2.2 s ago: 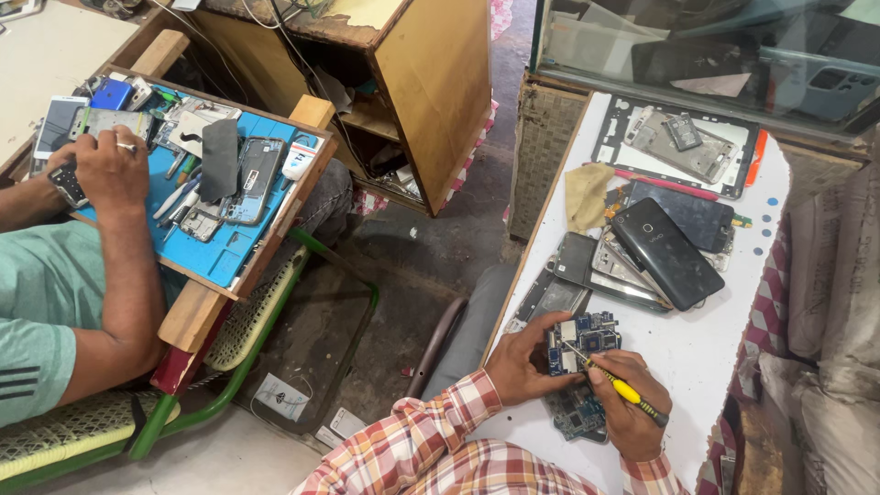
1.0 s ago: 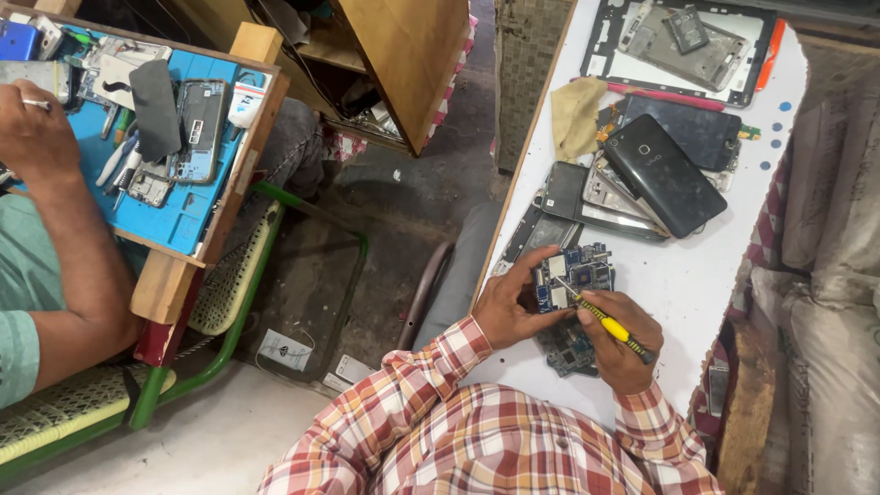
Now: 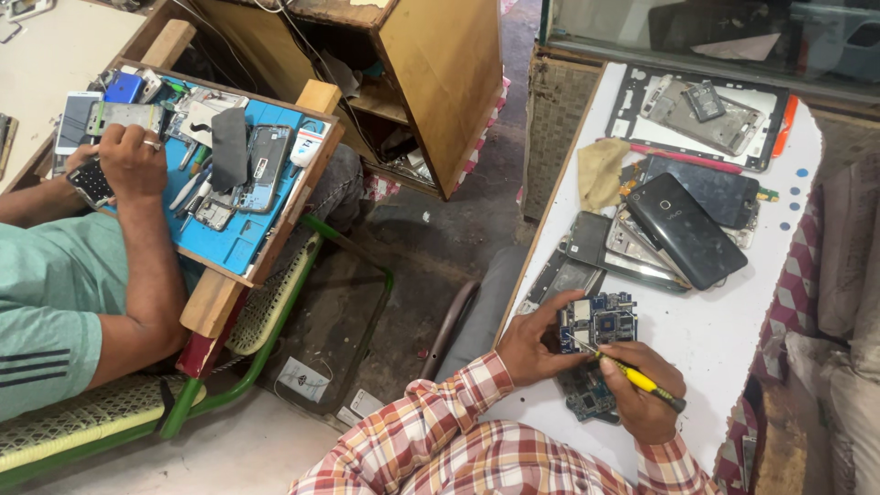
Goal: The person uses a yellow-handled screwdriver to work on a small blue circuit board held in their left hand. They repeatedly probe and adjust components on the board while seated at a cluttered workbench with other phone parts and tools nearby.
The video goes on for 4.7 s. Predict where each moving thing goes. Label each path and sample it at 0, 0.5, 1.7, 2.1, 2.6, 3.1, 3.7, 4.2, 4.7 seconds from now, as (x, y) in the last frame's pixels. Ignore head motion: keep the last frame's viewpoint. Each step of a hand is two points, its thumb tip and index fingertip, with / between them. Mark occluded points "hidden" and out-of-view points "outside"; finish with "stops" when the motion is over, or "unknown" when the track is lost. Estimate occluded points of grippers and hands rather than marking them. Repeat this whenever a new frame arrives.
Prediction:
yellow-handled screwdriver: (635, 377) (663, 368) (663, 361) (663, 361) (635, 366) (632, 368) stops
right hand: (607, 362)/(605, 349) (642, 346)/(645, 331) (643, 341)/(644, 328) (642, 341)/(645, 327) (612, 352)/(615, 335) (605, 355)/(607, 340) stops

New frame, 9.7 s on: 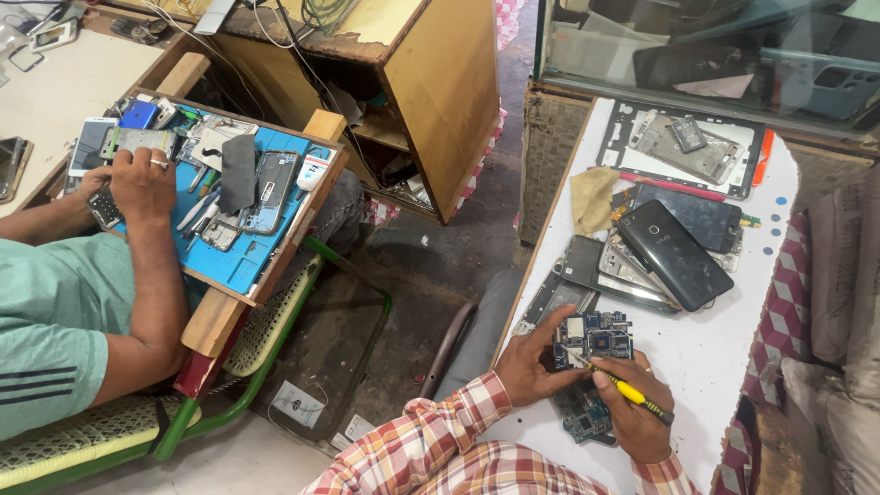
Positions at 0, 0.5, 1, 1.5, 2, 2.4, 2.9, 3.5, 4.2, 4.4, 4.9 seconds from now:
yellow-handled screwdriver: (626, 389) (620, 391) (617, 392) (617, 391) (618, 390) (628, 385) (621, 387) (621, 388) (619, 392) (629, 391) (662, 376)
right hand: (598, 374)/(596, 358) (594, 380)/(590, 365) (590, 380)/(587, 365) (591, 376)/(588, 363) (590, 379)/(588, 366) (603, 371)/(600, 355) (595, 374)/(594, 355) (595, 375)/(593, 361) (592, 378)/(589, 367) (601, 373)/(597, 360) (642, 355)/(644, 340)

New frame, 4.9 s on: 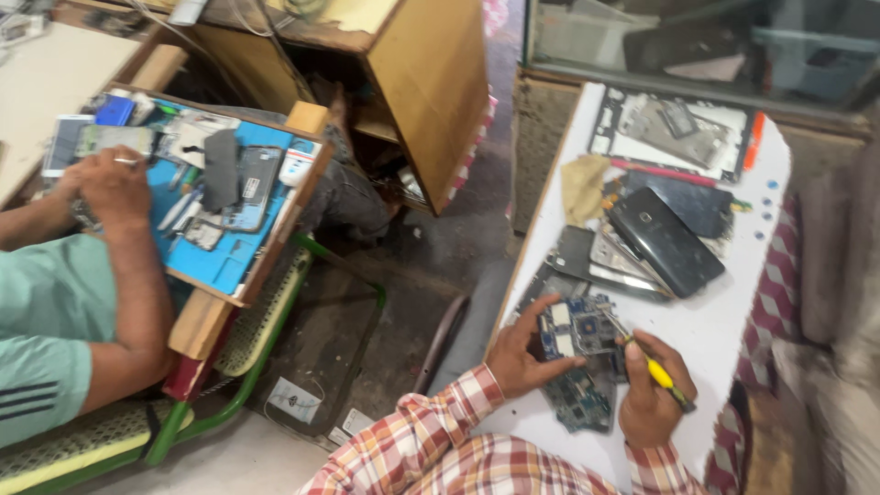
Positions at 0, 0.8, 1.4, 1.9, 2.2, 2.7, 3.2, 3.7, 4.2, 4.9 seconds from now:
yellow-handled screwdriver: (655, 367) (653, 376) (665, 375) (627, 383) (634, 385) (630, 382) (629, 381) stops
right hand: (634, 347)/(636, 332) (630, 354)/(633, 344) (644, 349)/(646, 340) (601, 364)/(606, 354) (607, 363)/(609, 352) (604, 363)/(606, 352) (601, 365)/(606, 352) (602, 362)/(606, 350) (601, 362)/(605, 352) (595, 367)/(598, 355)

